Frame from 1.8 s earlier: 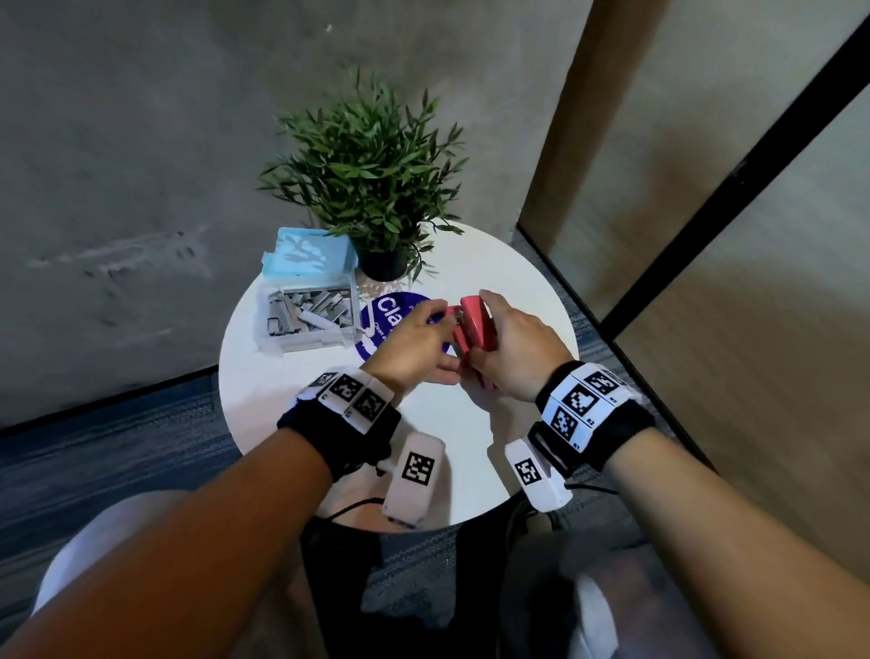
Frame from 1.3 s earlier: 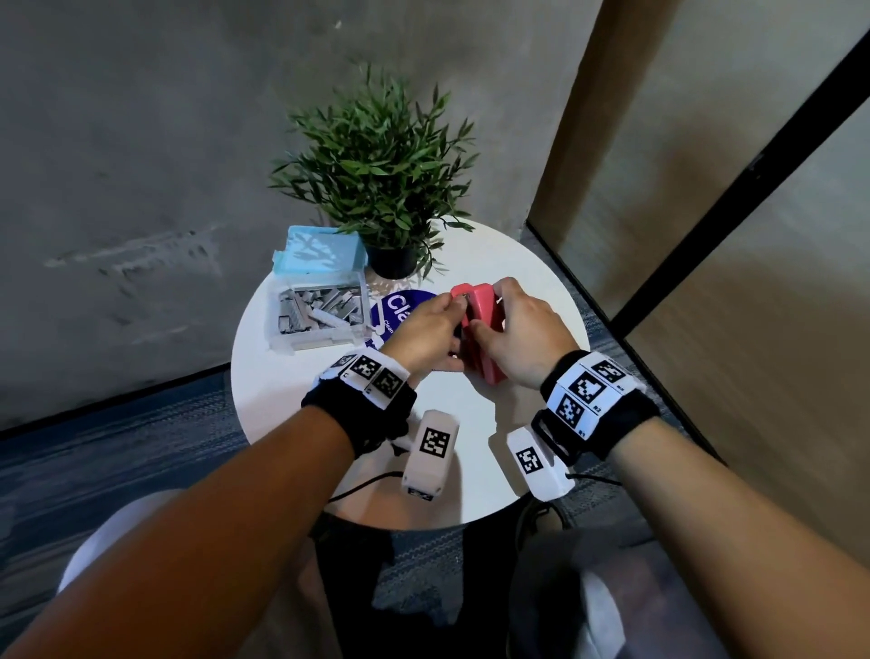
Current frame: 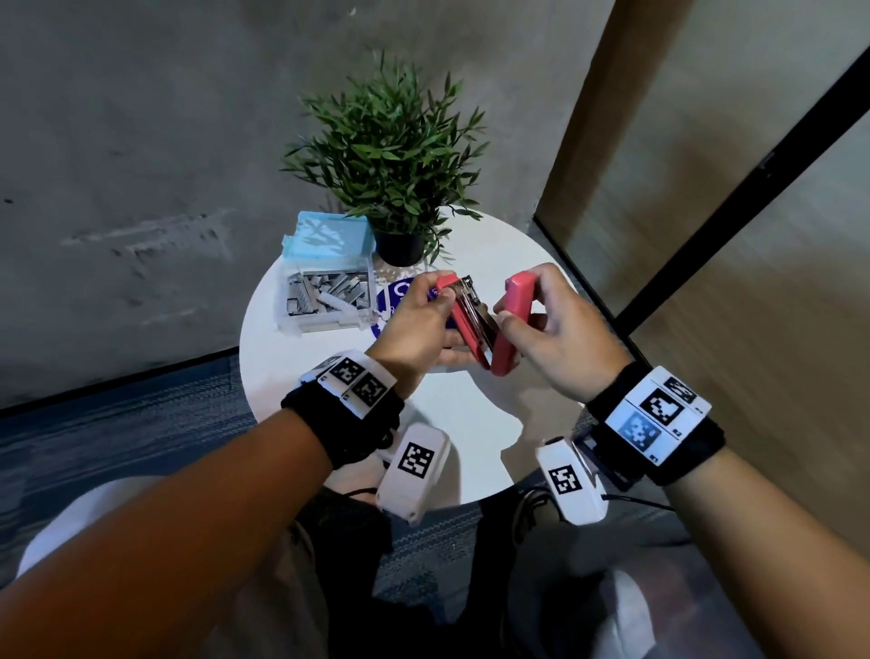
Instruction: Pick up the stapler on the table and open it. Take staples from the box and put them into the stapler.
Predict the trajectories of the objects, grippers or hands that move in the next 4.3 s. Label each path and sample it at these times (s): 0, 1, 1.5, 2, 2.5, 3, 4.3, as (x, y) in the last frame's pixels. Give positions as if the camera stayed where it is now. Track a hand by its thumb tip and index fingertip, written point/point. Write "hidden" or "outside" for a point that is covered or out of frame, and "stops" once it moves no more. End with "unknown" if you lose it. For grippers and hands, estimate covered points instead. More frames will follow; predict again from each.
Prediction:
pink stapler: (492, 326) (355, 346) (319, 379) (306, 397) (309, 393) (316, 381) (320, 381)
left hand: (447, 290)/(459, 281) (270, 316)/(278, 297) (262, 336)/(333, 363) (262, 335)/(305, 368) (269, 327)/(312, 364) (272, 319)/(317, 354) (293, 314)/(329, 358)
right hand: (496, 312)/(509, 296) (406, 400)/(418, 367) (352, 450)/(358, 425) (355, 300)/(378, 320) (313, 292)/(331, 292) (314, 258)/(321, 263) (287, 266)/(283, 250)

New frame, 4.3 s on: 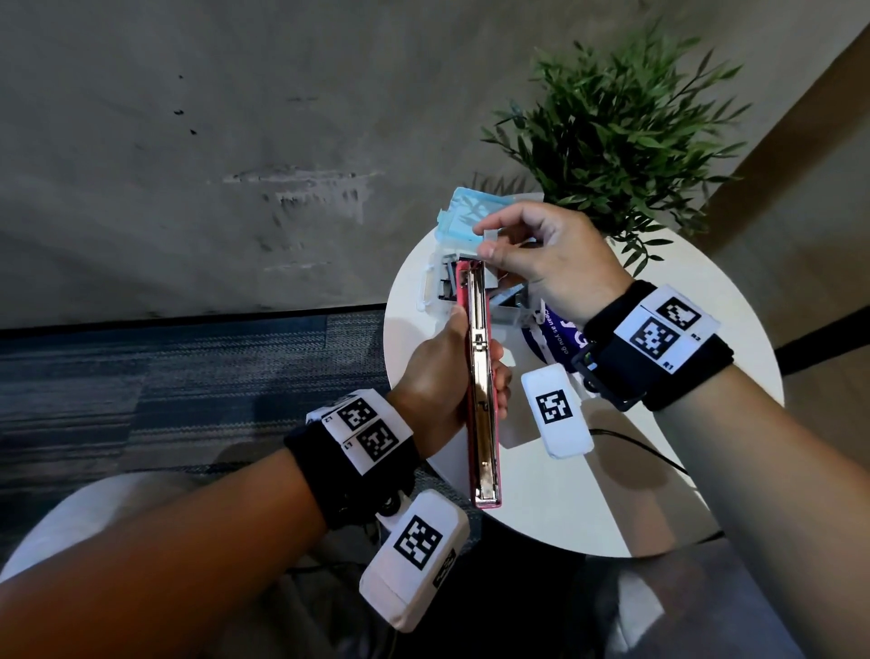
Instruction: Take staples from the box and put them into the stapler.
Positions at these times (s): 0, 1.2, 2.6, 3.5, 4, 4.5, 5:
pink stapler: (480, 380) (480, 378) (476, 376) (470, 373) (470, 372) (469, 373) (453, 349)
strip of staples: (489, 261) (485, 259) (478, 268) (469, 293) (468, 284) (468, 284) (429, 271)
left hand: (463, 301)/(496, 357) (467, 299)/(500, 359) (466, 301)/(494, 353) (458, 291)/(490, 346) (459, 291)/(486, 348) (455, 296)/(485, 344) (414, 275)/(460, 319)
right hand: (476, 248)/(475, 230) (483, 243)/(485, 230) (472, 246)/(476, 238) (462, 264)/(470, 244) (468, 289)/(459, 253) (463, 290)/(455, 261) (491, 421)/(481, 325)

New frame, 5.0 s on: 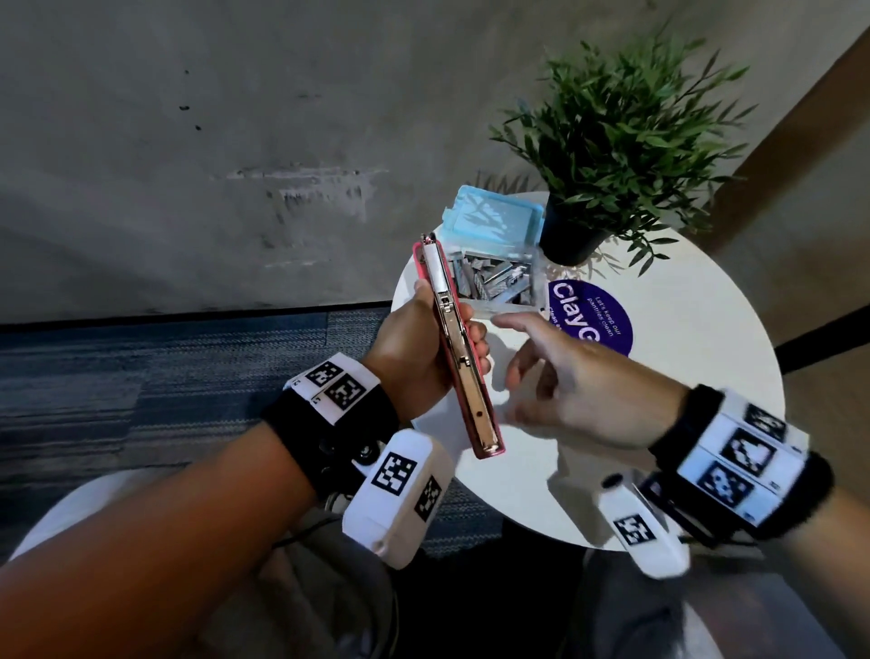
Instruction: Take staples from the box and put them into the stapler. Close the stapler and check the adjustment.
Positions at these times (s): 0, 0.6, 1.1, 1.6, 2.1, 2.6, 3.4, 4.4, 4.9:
pink stapler: (459, 345) (489, 315) (521, 314) (520, 315) (517, 309) (515, 313) (511, 304) (520, 314) (537, 297)
left hand: (421, 272)/(467, 316) (448, 283)/(500, 306) (479, 310)/(520, 323) (482, 314)/(510, 337) (468, 271)/(497, 292) (459, 288)/(487, 285) (448, 275)/(479, 285) (455, 252)/(475, 245) (450, 254)/(468, 266)
right hand: (499, 417)/(488, 322) (550, 307)/(543, 311) (548, 289)/(544, 293) (543, 289)/(556, 309) (558, 286)/(560, 300) (554, 286)/(552, 310) (559, 286)/(556, 292) (548, 297)/(554, 306) (610, 254)/(597, 262)

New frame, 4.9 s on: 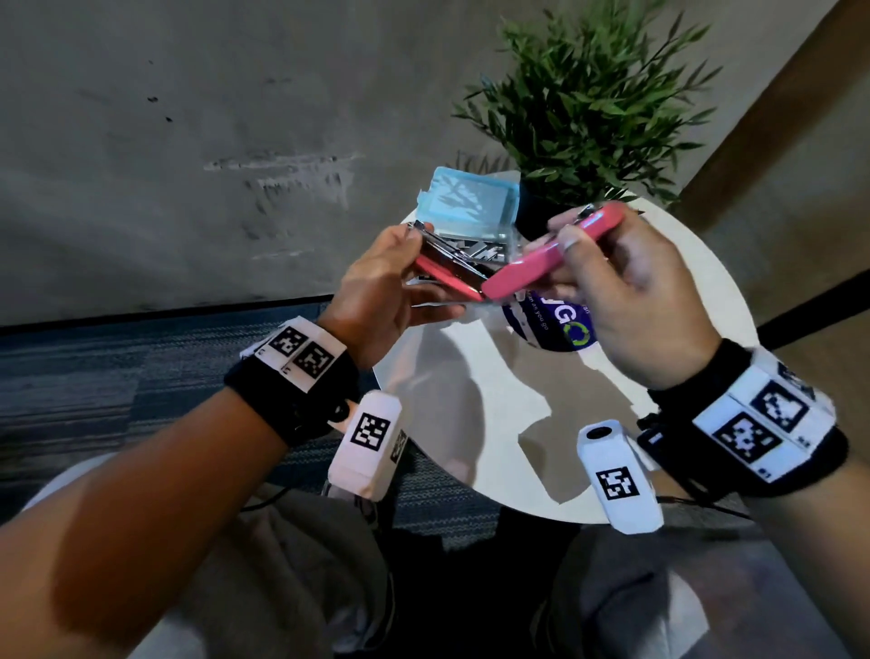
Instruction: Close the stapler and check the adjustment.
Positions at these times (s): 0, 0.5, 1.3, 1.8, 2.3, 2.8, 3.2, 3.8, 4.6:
pink stapler: (500, 274) (532, 273) (547, 266) (543, 274) (521, 328) (479, 402) (471, 402) (415, 329) (442, 294)
left hand: (417, 236)/(435, 247) (450, 263)/(455, 245) (443, 254)/(444, 242) (456, 254)/(452, 254) (454, 256)/(471, 254) (479, 258)/(495, 277) (456, 262)/(470, 293) (364, 187)/(384, 215) (378, 168)/(378, 214)
right hand: (562, 227)/(552, 236) (580, 229)/(582, 213) (633, 195)/(626, 195) (623, 205)/(619, 203) (614, 205)/(558, 300) (453, 329)/(479, 362) (449, 327)/(460, 355) (458, 364)/(456, 381) (462, 355)/(482, 339)

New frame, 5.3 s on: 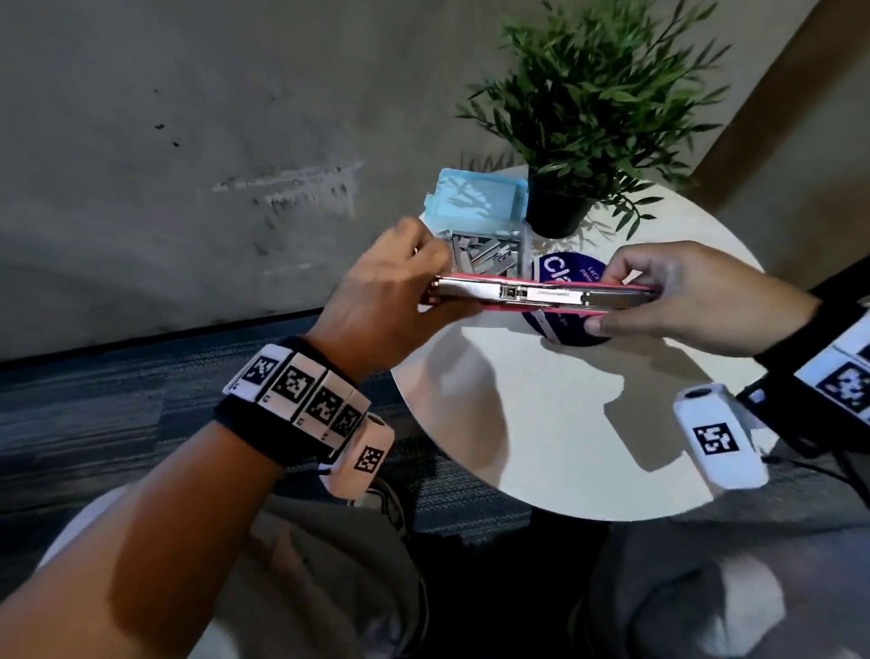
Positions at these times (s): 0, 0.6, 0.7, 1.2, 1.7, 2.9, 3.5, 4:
pink stapler: (537, 295) (562, 294) (560, 294) (567, 304) (548, 314) (540, 277) (544, 286) (551, 251)
left hand: (479, 302)/(436, 283) (471, 312)/(455, 312) (455, 307)/(456, 311) (505, 313)/(448, 316) (548, 353)/(532, 293) (506, 286)/(517, 317) (519, 277)/(536, 281) (474, 259)/(508, 248)
right hand: (584, 325)/(608, 308) (617, 318)/(631, 301) (615, 316)/(630, 302) (605, 323)/(610, 317) (557, 331)/(573, 335) (583, 270)/(590, 254) (577, 242)/(595, 240) (630, 222)/(620, 204)

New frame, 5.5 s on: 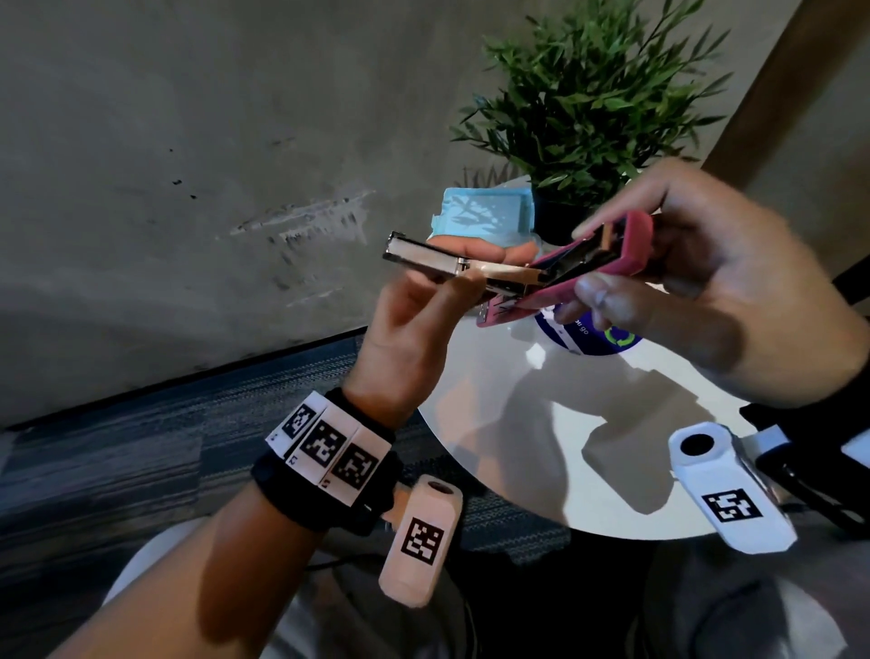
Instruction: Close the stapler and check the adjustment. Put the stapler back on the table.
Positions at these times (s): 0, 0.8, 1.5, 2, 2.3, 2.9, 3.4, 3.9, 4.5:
pink stapler: (537, 276) (550, 288) (567, 262) (592, 245) (596, 274) (539, 292) (542, 303) (555, 304) (607, 332)
left hand: (470, 279)/(498, 253) (520, 293)/(527, 310) (562, 290)/(549, 260) (500, 378)/(497, 322) (477, 336)/(473, 301) (508, 305)/(498, 262) (520, 307)/(519, 268) (524, 286)/(529, 290) (589, 280)/(570, 286)
right hand: (581, 285)/(594, 245) (552, 280)/(556, 269) (549, 276)/(524, 239) (645, 177)/(632, 170) (660, 190)/(674, 194) (560, 292)/(556, 285) (547, 308)/(552, 301) (542, 304)/(515, 257) (576, 341)/(580, 322)

